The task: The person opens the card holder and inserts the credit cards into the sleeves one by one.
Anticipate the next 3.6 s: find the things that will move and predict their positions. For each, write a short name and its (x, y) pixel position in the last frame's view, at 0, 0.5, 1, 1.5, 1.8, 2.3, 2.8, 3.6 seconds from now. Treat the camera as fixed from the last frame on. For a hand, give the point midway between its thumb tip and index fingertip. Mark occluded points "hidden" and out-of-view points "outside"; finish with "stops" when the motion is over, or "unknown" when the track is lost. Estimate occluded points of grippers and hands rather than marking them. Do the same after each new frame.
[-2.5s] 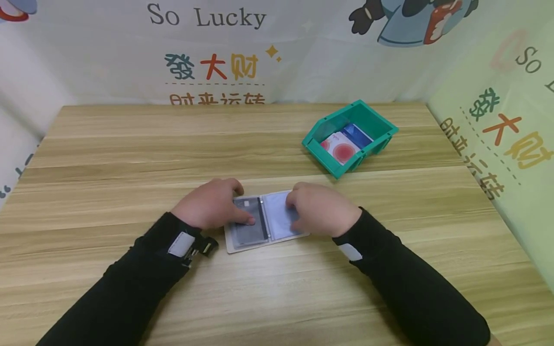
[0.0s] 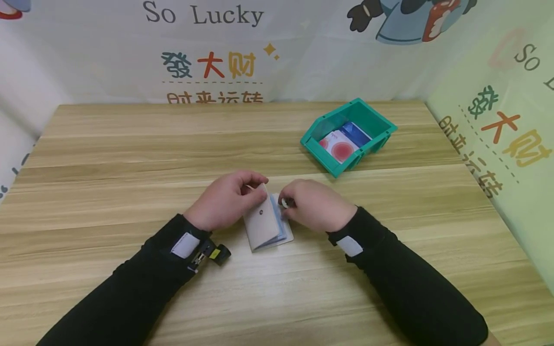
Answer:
left hand: (261, 188) (264, 210) stops
right hand: (275, 206) (277, 207) (267, 210) (264, 210) (263, 211) (267, 209) (269, 208) unknown

